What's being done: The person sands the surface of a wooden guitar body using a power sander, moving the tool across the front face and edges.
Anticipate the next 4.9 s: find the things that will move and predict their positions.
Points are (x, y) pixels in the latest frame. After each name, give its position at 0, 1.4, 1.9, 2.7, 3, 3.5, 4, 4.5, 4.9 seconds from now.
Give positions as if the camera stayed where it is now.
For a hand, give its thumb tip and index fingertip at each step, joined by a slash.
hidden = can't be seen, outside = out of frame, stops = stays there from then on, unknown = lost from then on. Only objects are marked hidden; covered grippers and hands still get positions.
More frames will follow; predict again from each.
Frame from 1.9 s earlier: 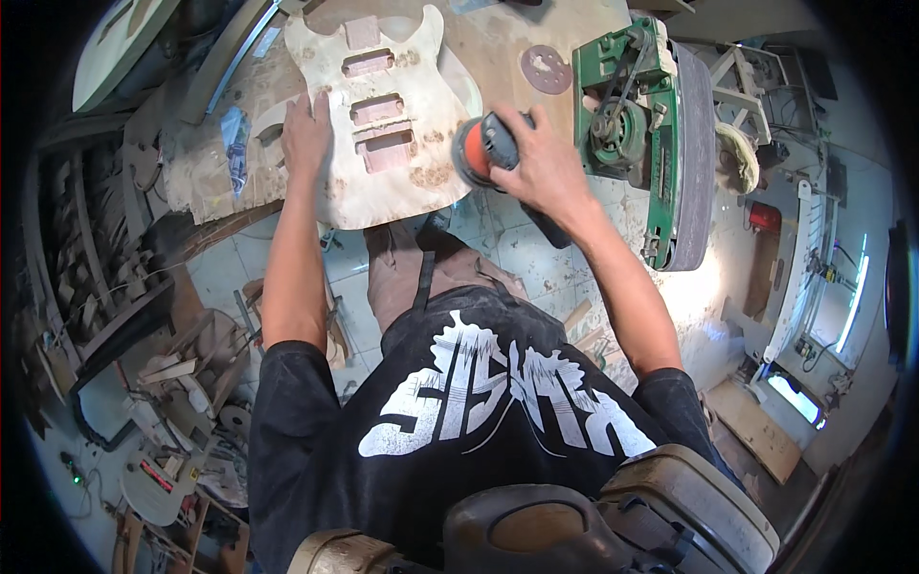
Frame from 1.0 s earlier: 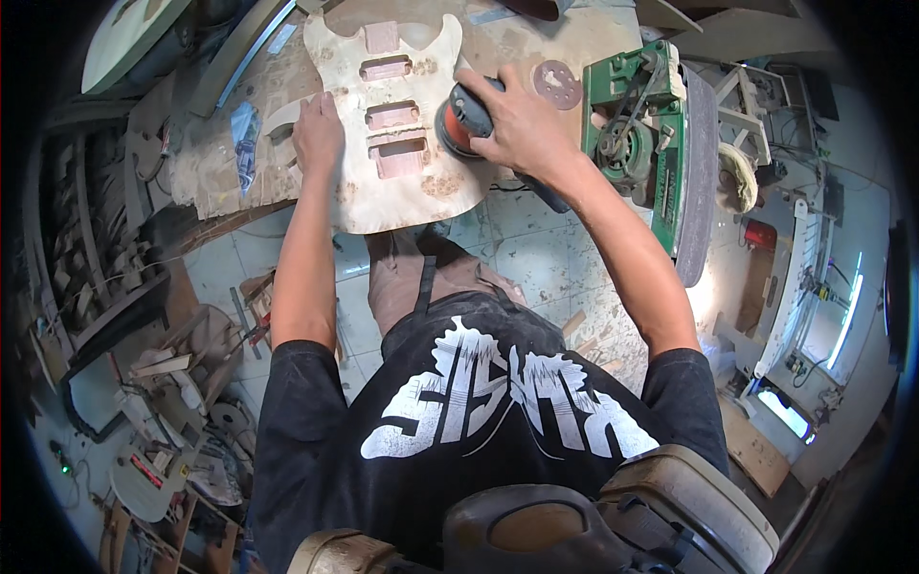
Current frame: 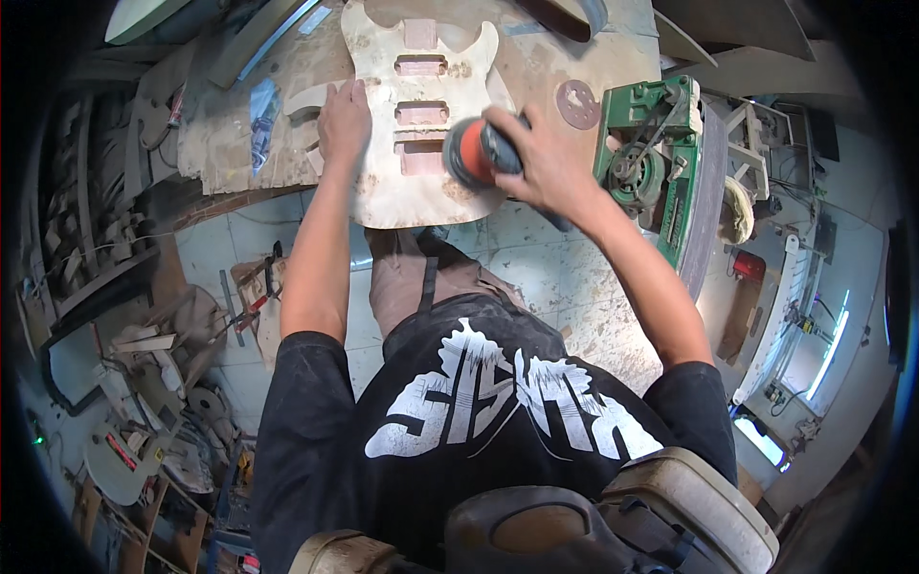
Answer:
orange and black orbital sander: (482, 151) (449, 76) (418, 75) (394, 66) (429, 74) (393, 85) (463, 58) (396, 36) (473, 61)
left hand: (359, 83)/(351, 77) (347, 85)/(347, 84) (315, 94)/(321, 85) (311, 97)/(317, 88) (310, 96)/(315, 86) (312, 97)/(316, 89) (323, 91)/(325, 85) stops
right hand: (501, 168)/(492, 107) (464, 83)/(459, 25) (432, 79)/(417, 20) (405, 65)/(385, 13) (444, 77)/(431, 22) (412, 88)/(395, 35) (473, 63)/(479, 9) (406, 38)/outside (483, 71)/(483, 16)

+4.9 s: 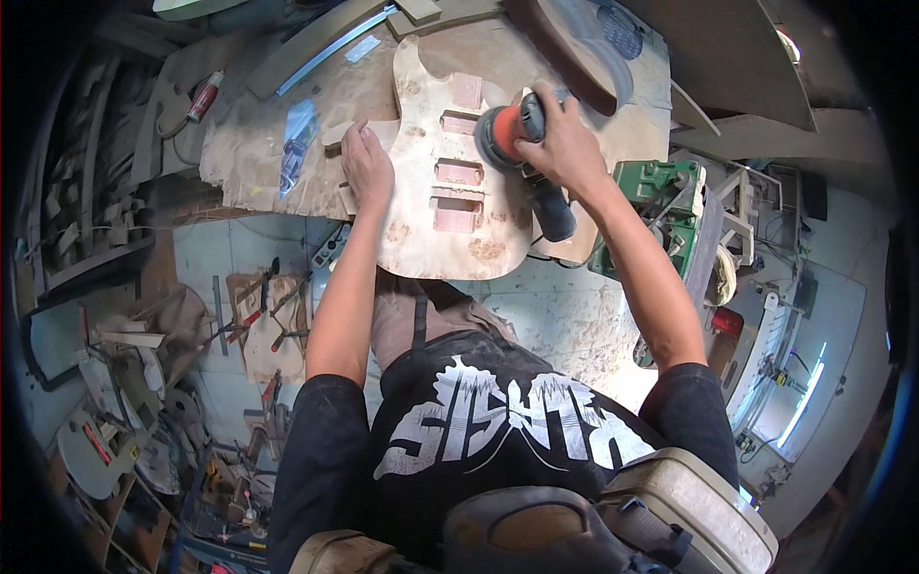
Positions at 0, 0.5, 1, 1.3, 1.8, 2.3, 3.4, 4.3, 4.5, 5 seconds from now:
orange and black orbital sander: (513, 131) (446, 96) (466, 71) (444, 68) (439, 86) (511, 59) (507, 139) (493, 109) (504, 152) (541, 108)
right hand: (520, 142)/(530, 88) (458, 103)/(454, 51) (468, 78)/(473, 27) (451, 69)/(456, 20) (448, 87)/(446, 31) (517, 64)/(539, 15) (519, 151)/(528, 99) (504, 114)/(512, 65) (514, 166)/(525, 110) (544, 116)/(571, 75)

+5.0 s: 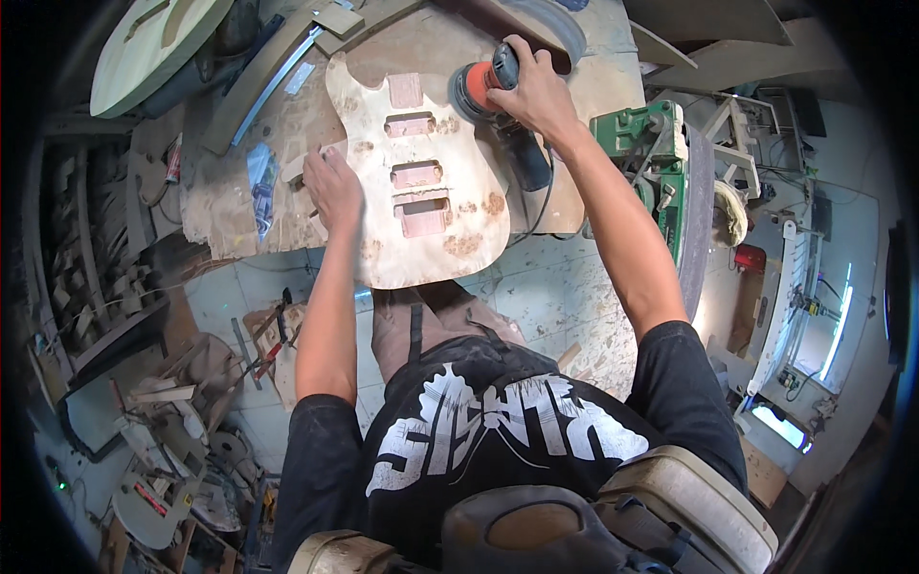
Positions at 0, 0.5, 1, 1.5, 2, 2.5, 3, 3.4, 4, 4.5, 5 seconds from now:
orange and black orbital sander: (487, 86) (482, 97) (479, 137) (506, 206) (506, 179) (512, 174) (503, 212) (525, 231) (463, 149) (471, 209) (459, 158)
right hand: (492, 94)/(509, 43) (489, 113)/(498, 59) (494, 148)/(494, 89) (520, 221)/(517, 166) (516, 194)/(520, 137) (523, 187)/(528, 129) (519, 224)/(523, 173) (534, 250)/(543, 198) (480, 157)/(468, 102) (497, 228)/(473, 177) (476, 167)/(465, 109)

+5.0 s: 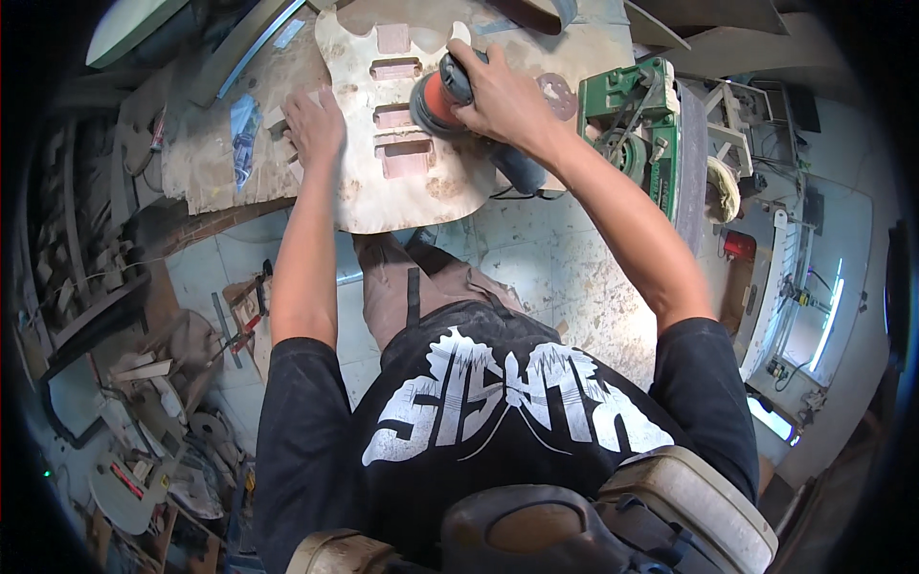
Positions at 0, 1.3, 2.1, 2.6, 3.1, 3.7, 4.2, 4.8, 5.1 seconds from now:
orange and black orbital sander: (444, 98) (368, 82) (347, 112) (351, 107) (357, 116) (351, 210) (340, 162) (335, 154) (313, 188)
left hand: (326, 86)/(300, 88) (283, 112)/(277, 108) (347, 210)/(321, 212) (358, 223)/(373, 221) (329, 242)/(369, 212) (336, 244)/(375, 208) stops
right hand: (461, 108)/(452, 50) (388, 81)/(365, 31) (356, 109)/(331, 65) (372, 108)/(337, 59) (378, 121)/(335, 75) (379, 216)/(319, 201) (355, 162)/(307, 132) (343, 158)/(293, 129) (325, 187)/(278, 158)

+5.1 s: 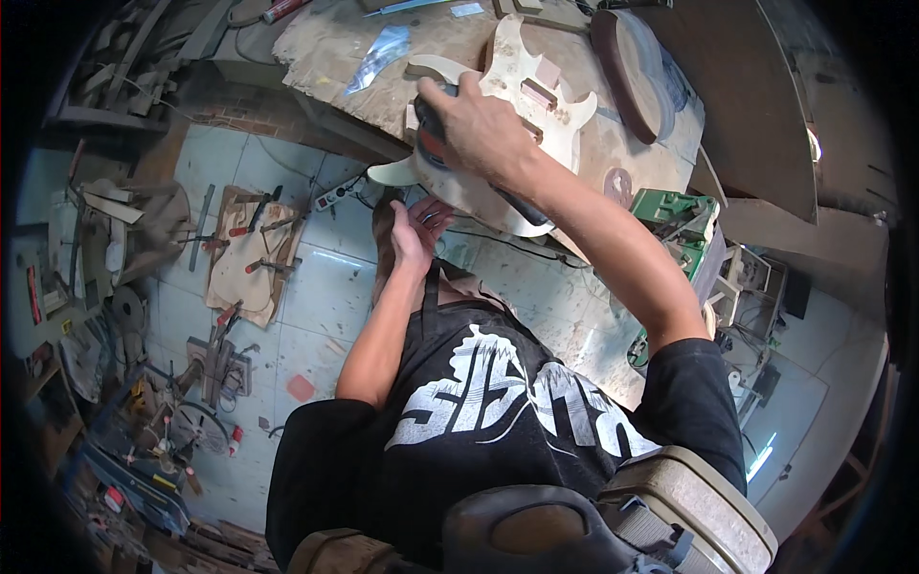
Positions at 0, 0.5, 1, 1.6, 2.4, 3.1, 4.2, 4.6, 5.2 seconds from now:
orange and black orbital sander: (438, 132) (565, 95) (590, 253) (572, 286) (515, 308) (509, 307) (508, 304) (510, 308) (508, 275)
left hand: (389, 198)/(435, 196) (417, 189)/(421, 185) (446, 122)/(451, 94) (422, 152)/(430, 93) (430, 153)/(461, 124) (419, 156)/(447, 126) (460, 76)/(505, 123) (430, 119)/(486, 135) (473, 90)/(497, 64)
right hand: (446, 138)/(432, 88) (561, 91)/(578, 52) (587, 265)/(629, 231) (559, 300)/(606, 276) (498, 319)/(559, 308) (494, 319)/(555, 312) (488, 314)/(547, 310) (490, 314)/(548, 314) (490, 287)/(543, 274)

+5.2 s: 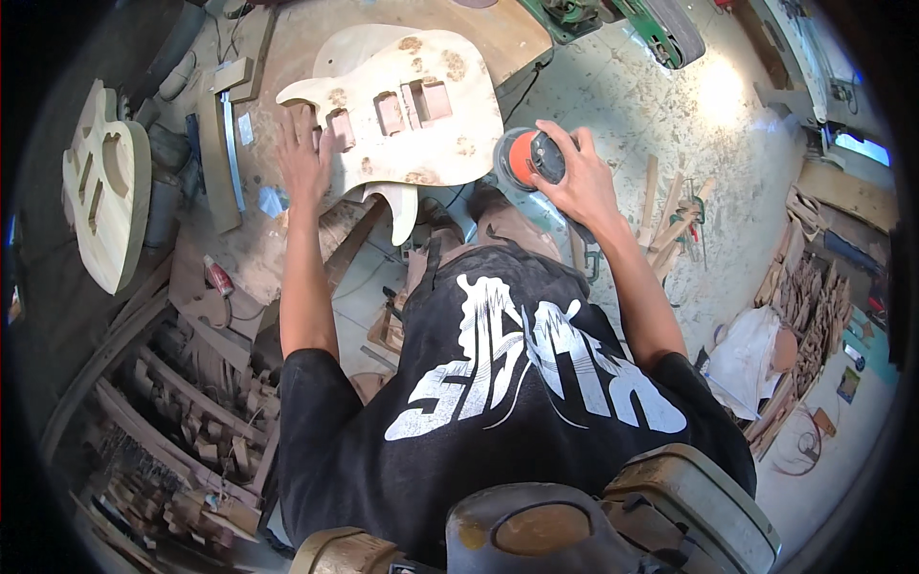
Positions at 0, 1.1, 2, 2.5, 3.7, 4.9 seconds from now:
orange and black orbital sander: (533, 158) (496, 83) (488, 64) (487, 37) (470, 17) (518, 114)
right hand: (537, 178)/(544, 124) (502, 91)/(504, 41) (495, 69)/(496, 19) (491, 39)/outside (474, 15)/outside (522, 132)/(519, 78)

